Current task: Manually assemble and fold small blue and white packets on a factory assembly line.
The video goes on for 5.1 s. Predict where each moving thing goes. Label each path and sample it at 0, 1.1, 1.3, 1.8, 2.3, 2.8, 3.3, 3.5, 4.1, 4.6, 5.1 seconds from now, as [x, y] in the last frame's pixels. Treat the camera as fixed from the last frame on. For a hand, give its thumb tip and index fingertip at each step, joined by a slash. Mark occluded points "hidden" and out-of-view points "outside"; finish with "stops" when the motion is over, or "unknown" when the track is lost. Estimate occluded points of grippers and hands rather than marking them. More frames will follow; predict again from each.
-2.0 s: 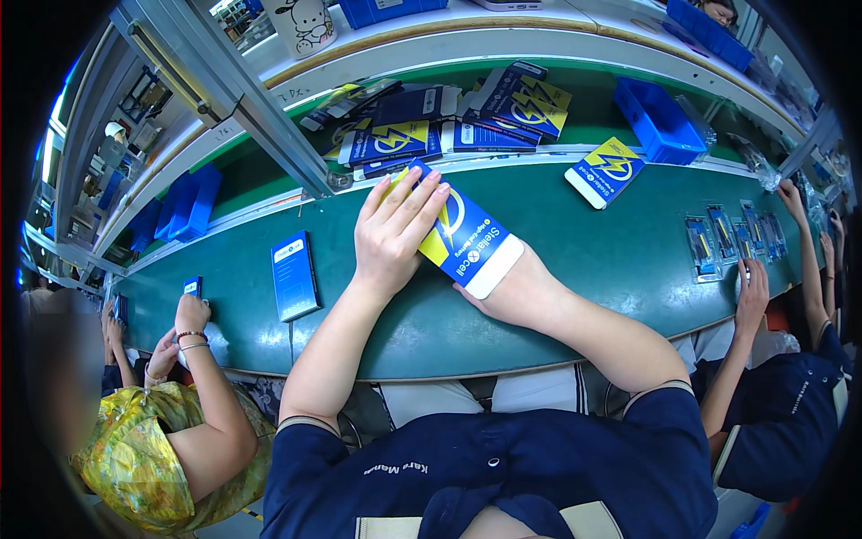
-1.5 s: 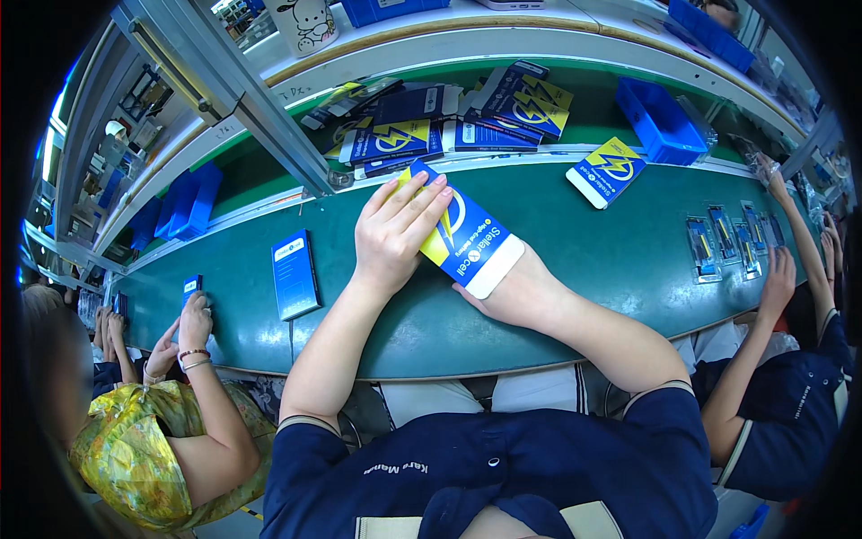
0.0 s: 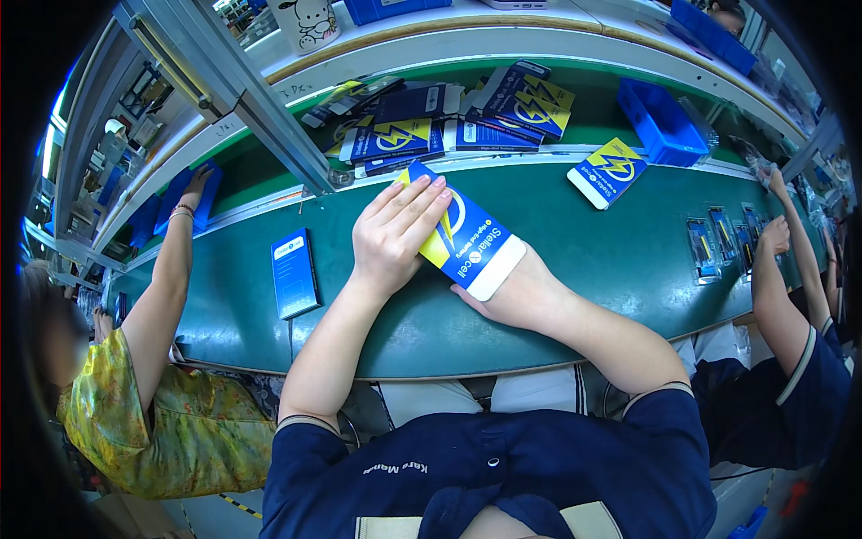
blue and yellow Stellar cell box: [454, 232] [456, 238] [457, 245] [458, 246] [449, 242] [442, 244] [446, 242] [446, 245] [446, 245] [446, 249] [449, 241]
left hand: [431, 218]/[447, 193] [440, 245]/[447, 220] [432, 242]/[452, 222] [439, 241]/[468, 215] [433, 243]/[461, 223] [424, 251]/[458, 221] [430, 251]/[468, 219] [431, 254]/[470, 227] [433, 253]/[465, 228] [428, 255]/[459, 231] [424, 245]/[459, 217]
right hand: [459, 276]/[439, 245] [442, 280]/[439, 246] [447, 294]/[440, 258] [445, 297]/[442, 261] [444, 297]/[433, 262] [443, 303]/[434, 265] [443, 303]/[438, 266] [444, 301]/[437, 266] [445, 304]/[436, 265] [443, 304]/[433, 263] [445, 298]/[436, 252]

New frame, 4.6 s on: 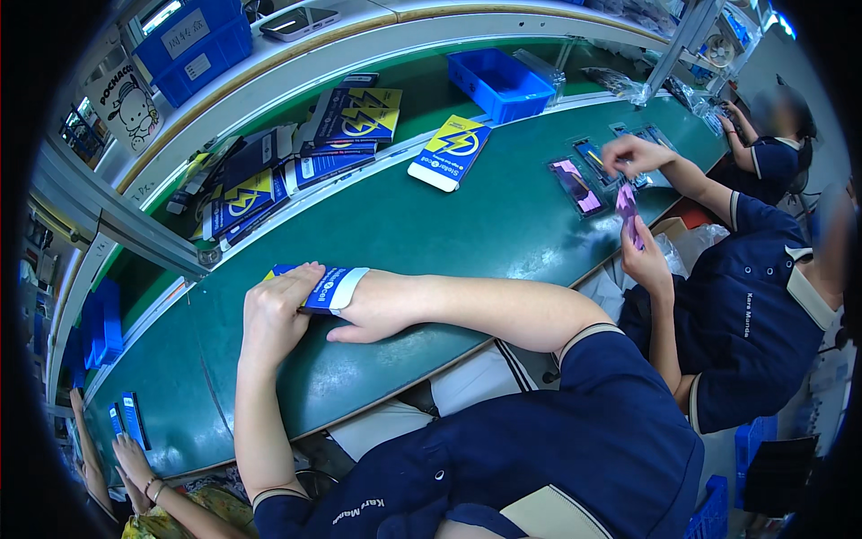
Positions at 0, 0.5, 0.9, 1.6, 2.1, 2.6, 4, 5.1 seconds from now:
blue and yellow Stellar cell box: [318, 288] [317, 281] [321, 277] [306, 278] [309, 277] [316, 276] [339, 314] [315, 335]
left hand: [305, 301]/[322, 268] [298, 293]/[316, 255] [289, 281]/[307, 252] [306, 287]/[299, 275] [334, 290]/[305, 243] [349, 296]/[309, 244] [375, 314]/[321, 270] [366, 319]/[292, 267]
right hand: [336, 341]/[313, 306] [335, 335]/[310, 295] [331, 330]/[313, 294] [322, 292]/[313, 278] [343, 232]/[342, 221] [344, 255]/[334, 237] [441, 234]/[441, 223] [377, 285]/[354, 244]

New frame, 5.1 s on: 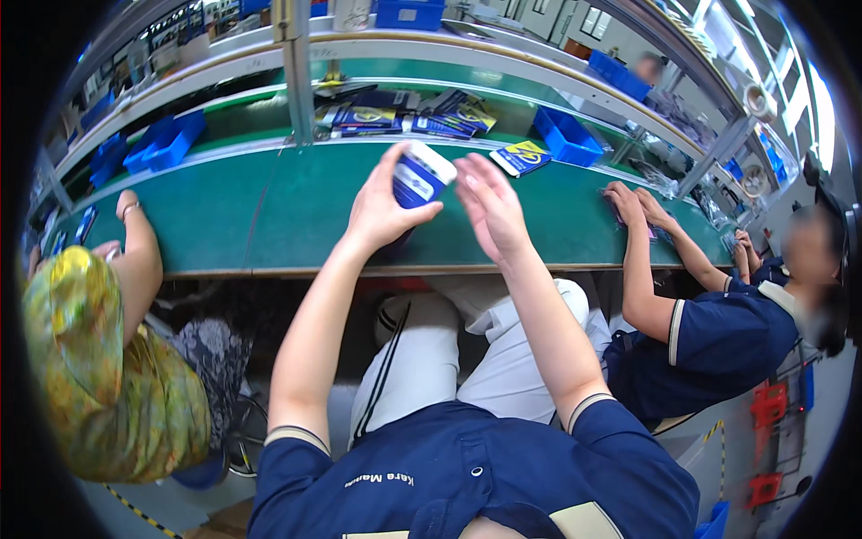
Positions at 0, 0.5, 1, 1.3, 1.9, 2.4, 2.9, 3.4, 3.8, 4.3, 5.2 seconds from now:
blue and yellow Stellar cell box: [415, 186] [431, 200] [428, 188] [312, 196] [293, 206] [293, 206] [293, 206] [293, 206] [293, 206] [293, 206] hidden
blue and yellow Stellar cell box: [520, 158] [520, 158] [520, 158] [505, 139] [460, 155] [400, 240] [401, 229] [409, 181] [415, 186] [411, 184] [256, 209]
clear packet with pink insert: [615, 204] [615, 204] [615, 204] [615, 204] [615, 204] [491, 219] hidden hidden hidden hidden hidden
left hand: [437, 213]/[406, 155] [403, 166]/[391, 161] [419, 216]/[401, 170] [318, 230]/[291, 196] [371, 237]/[349, 199] [392, 268]/[382, 239] [414, 268]/[411, 204] [392, 185]/[378, 179] [396, 199]/[374, 194] [399, 205]/[379, 193] [292, 215]/[272, 186]
right hand: [463, 187]/[456, 161] [429, 187]/[424, 180] [425, 201]/[445, 175] [458, 176]/[482, 149] [426, 200]/[446, 168] [486, 232]/[499, 211] [448, 259]/[437, 221] [418, 204]/[416, 190] [421, 205]/[436, 192] [415, 216]/[434, 195] [430, 151]/[434, 139]

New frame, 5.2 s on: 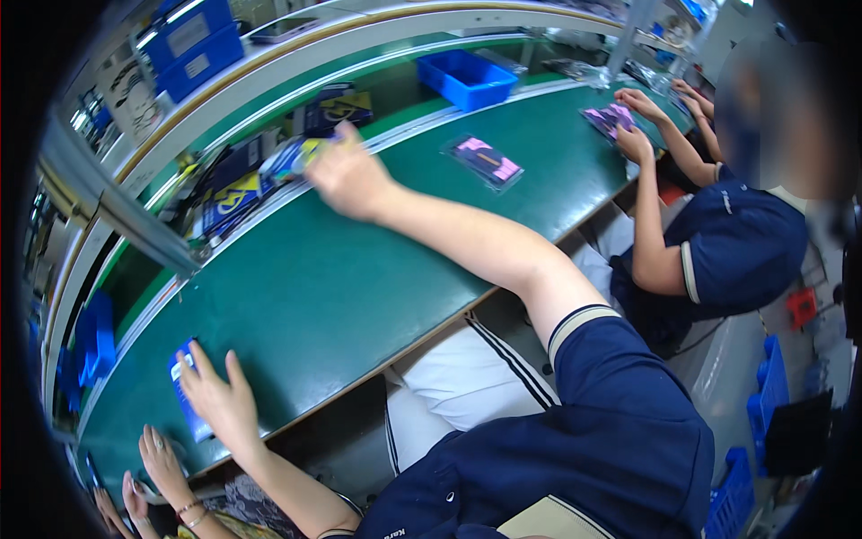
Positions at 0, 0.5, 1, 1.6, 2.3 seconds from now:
blue and yellow Stellar cell box: [193, 391] [180, 372] stops
blue and yellow Stellar cell box: [303, 158] [317, 270] [329, 324] [288, 311] [303, 314]
blue and yellow Stellar cell box: [290, 163] [308, 226] stops
clear packet with pink insert: [485, 162] [479, 159] [442, 243] hidden hidden
left hand: [229, 356]/[194, 340] [313, 301]/[286, 264] [313, 345]/[306, 296] [329, 313]/[262, 272] [254, 299]/[246, 298]
right hand: [318, 192]/[314, 176] [422, 171]/[431, 148] [414, 271]/[423, 237] [319, 317]/[289, 297] [295, 278]/[302, 260]

